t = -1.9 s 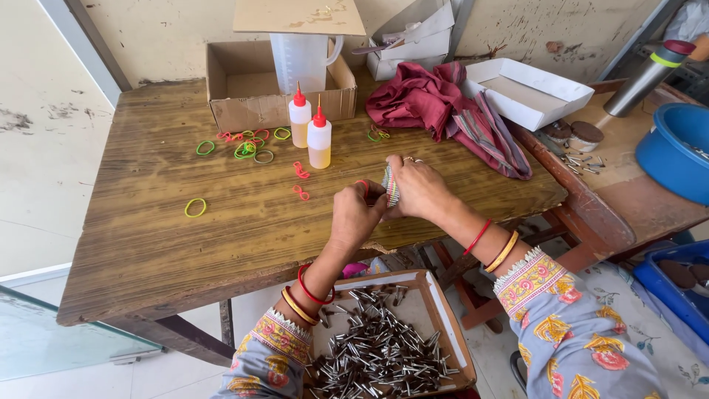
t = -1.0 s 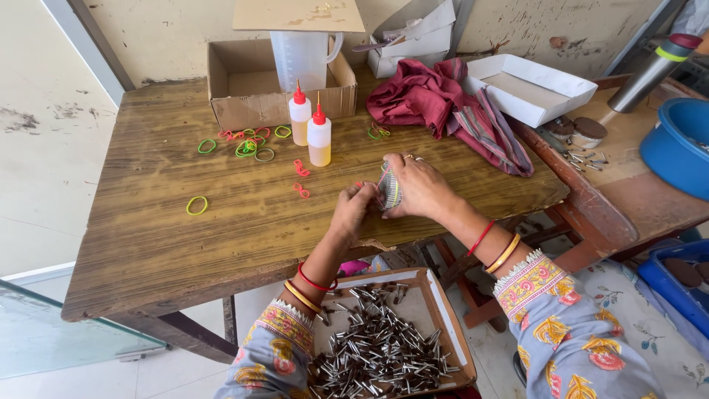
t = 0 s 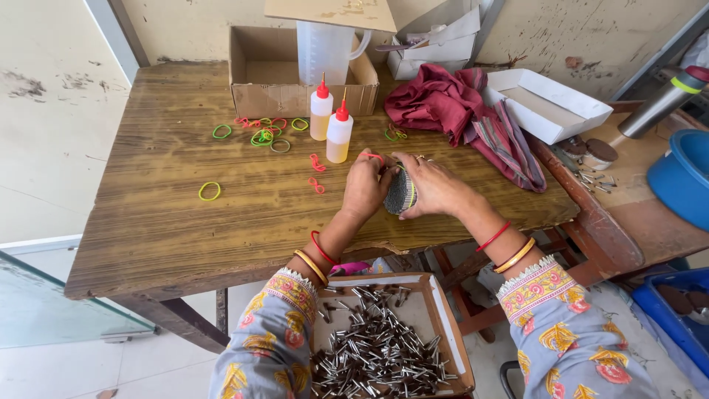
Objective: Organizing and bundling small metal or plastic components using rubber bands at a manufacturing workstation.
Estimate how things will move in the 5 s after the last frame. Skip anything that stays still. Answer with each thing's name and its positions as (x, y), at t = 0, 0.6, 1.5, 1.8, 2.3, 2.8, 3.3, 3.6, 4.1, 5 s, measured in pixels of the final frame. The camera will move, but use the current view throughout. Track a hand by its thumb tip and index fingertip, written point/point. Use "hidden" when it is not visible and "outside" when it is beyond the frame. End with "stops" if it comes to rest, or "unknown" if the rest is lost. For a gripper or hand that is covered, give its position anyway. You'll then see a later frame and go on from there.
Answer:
large bundle of metal-ferrule brush tips: (400, 191) (396, 186) (391, 193) (388, 188) (381, 194) (370, 190) (379, 200) stops
red rubber band: (377, 160) (354, 186) hidden hidden hidden hidden (317, 165) (317, 165) (315, 169) (243, 149)
yellow rubber band: (411, 194) (411, 194) hidden hidden (375, 171) (305, 151) (330, 169) (319, 175) (319, 188) (265, 175)
left hand: (396, 175)/(393, 165) (346, 162)/(349, 169) (386, 195)/(382, 195) (387, 198)/(379, 198) (365, 170)/(364, 166) (308, 156)/(314, 161) (328, 179)/(338, 167) (313, 187)/(328, 155) (273, 184)/(280, 180) (298, 197)/(299, 167)
right hand: (402, 219)/(397, 156) (402, 220)/(395, 158) (384, 220)/(395, 157) (387, 208)/(392, 157) (387, 225)/(386, 165) (396, 230)/(373, 160) (341, 198)/(332, 153) (318, 192)/(311, 194) (310, 182)/(317, 184) (311, 146)/(304, 135)

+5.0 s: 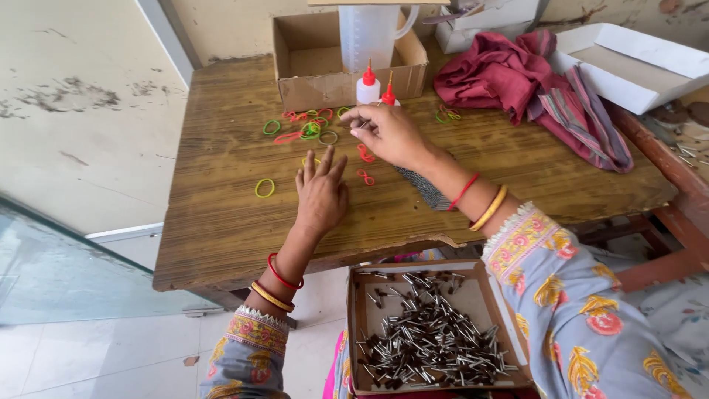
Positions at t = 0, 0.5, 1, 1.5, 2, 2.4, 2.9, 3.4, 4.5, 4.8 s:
large bundle of metal-ferrule brush tips: (427, 188) (415, 181) (426, 180) (447, 175) (447, 175) (447, 175) (428, 176) (430, 199) stops
small handful of brush tips: hidden hidden hidden (482, 195) (496, 193) (506, 162) (455, 137) (474, 149) (461, 333) hidden
red rubber band: (288, 136) (277, 149) (277, 149) (277, 149) (277, 149) (277, 149) (277, 149) (277, 149) (277, 149) hidden
yellow-green rubber band: (421, 161) (421, 161) (421, 161) (429, 154) (390, 144) (310, 158) (310, 158) (310, 158) (310, 158) hidden
left hand: (341, 184)/(342, 154) (442, 299)/(446, 270) (414, 241)/(423, 228) (417, 165)/(426, 153) (396, 145)/(393, 144) (404, 152)/(392, 132) (394, 141)/(389, 134) (406, 179)/(400, 154) (452, 320)/(446, 289) (473, 328)/(462, 292)
right hand: (354, 133)/(347, 121) (434, 226)/(441, 178) (433, 213)/(439, 192) (470, 191)/(469, 186) (520, 176)/(497, 167) (536, 146)/(513, 137) (475, 115)/(457, 115) (502, 127)/(480, 122) (474, 314)/(452, 289) (472, 313)/(453, 286)

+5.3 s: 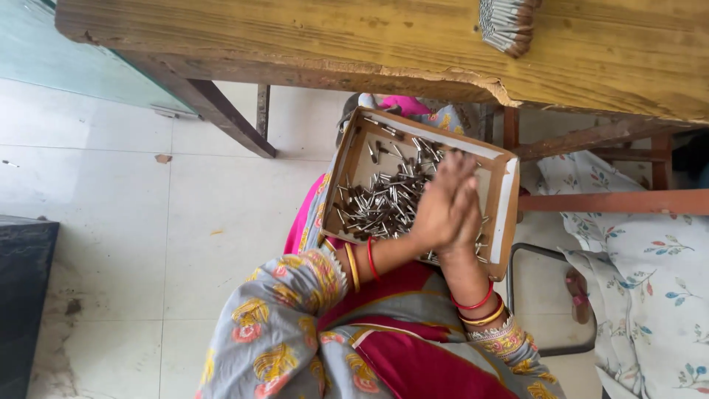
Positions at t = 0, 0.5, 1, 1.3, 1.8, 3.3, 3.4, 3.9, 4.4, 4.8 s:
left hand: (475, 195)/(480, 163) (464, 171)/(467, 146) (448, 158)/(448, 131) (466, 180)/(466, 147) (471, 187)/(471, 151) (454, 174)/(454, 145) (447, 167)/(443, 138) (452, 169)/(444, 142) (457, 186)/(446, 149) (441, 166)/(432, 141)
right hand: (474, 180)/(461, 155) (472, 181)/(461, 156) (469, 176)/(449, 153) (480, 177)/(465, 148) (470, 173)/(457, 147) (461, 182)/(444, 159) (462, 178)/(444, 156) (463, 170)/(446, 147) (457, 170)/(437, 149) (465, 178)/(449, 152)

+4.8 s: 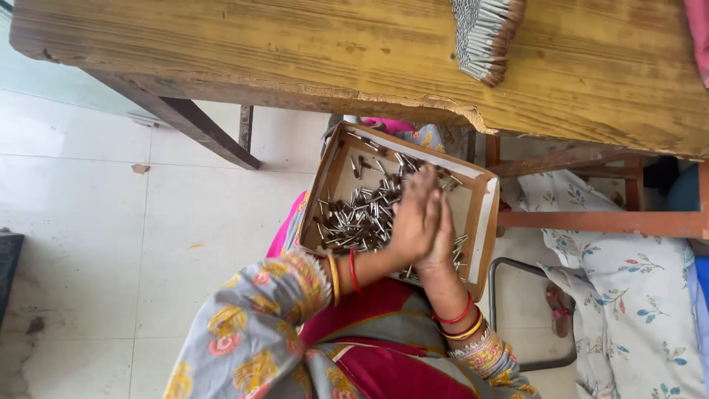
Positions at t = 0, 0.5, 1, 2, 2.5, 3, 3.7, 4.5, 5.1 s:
left hand: (426, 183)/(418, 158) (437, 192)/(436, 166) (442, 200)/(434, 163) (448, 205)/(452, 177) (442, 197)/(440, 164) (438, 200)/(435, 168) (446, 201)/(441, 166) (440, 188)/(436, 152) (420, 169)/(410, 142)
right hand: (449, 195)/(434, 169) (452, 187)/(436, 165) (447, 189)/(433, 163) (454, 186)/(434, 162) (443, 189)/(427, 168) (441, 192)/(427, 169) (449, 185)/(431, 162) (445, 186)/(431, 163) (435, 185)/(416, 166)

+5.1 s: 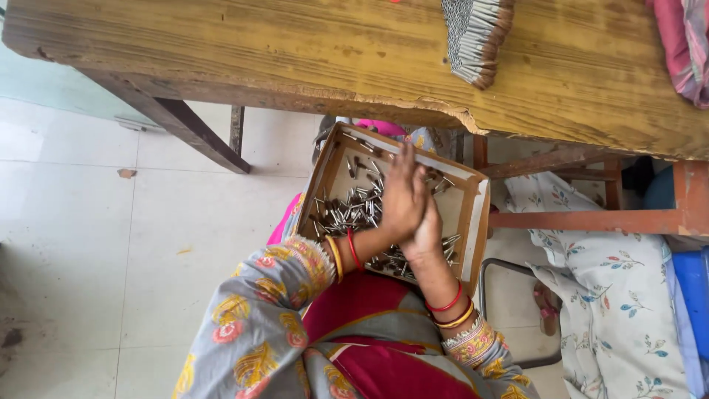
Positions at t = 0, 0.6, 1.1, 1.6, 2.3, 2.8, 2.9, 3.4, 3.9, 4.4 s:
left hand: (416, 171)/(406, 144) (432, 190)/(430, 159) (432, 191)/(427, 159) (430, 195)/(424, 165) (420, 188)/(415, 158) (422, 181)/(415, 153) (423, 186)/(418, 156) (427, 187)/(423, 158) (426, 187)/(424, 156) (396, 150)/(408, 133)
right hand: (430, 186)/(412, 168) (436, 184)/(417, 164) (435, 186)/(417, 163) (410, 188)/(411, 163) (432, 189)/(413, 168) (436, 186)/(416, 164) (432, 187)/(412, 166) (433, 187)/(414, 166) (433, 187)/(412, 166) (443, 190)/(419, 175)

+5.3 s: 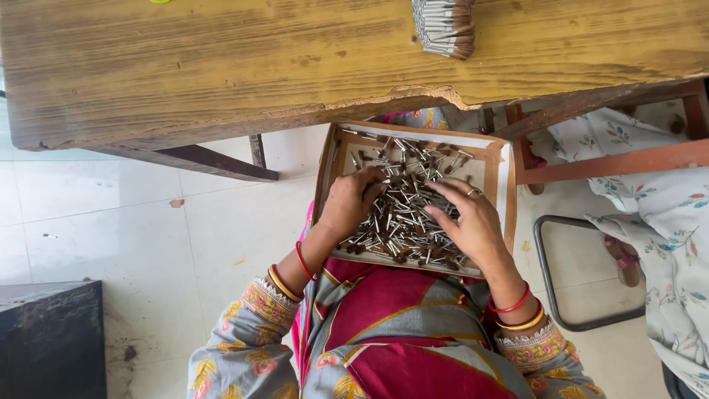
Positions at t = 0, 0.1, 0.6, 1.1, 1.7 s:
single metal-ferrule brush tip: hidden (402, 191) (415, 195) (423, 197) hidden
left hand: (380, 186)/(377, 181) (394, 193)/(394, 187) (404, 196)/(403, 206) (418, 204)/(413, 199) (406, 244)/(409, 217)
right hand: (424, 209)/(426, 183) (415, 204)/(417, 178) (430, 196)/(426, 188) (435, 197)/(430, 189) (429, 248)/(423, 217)

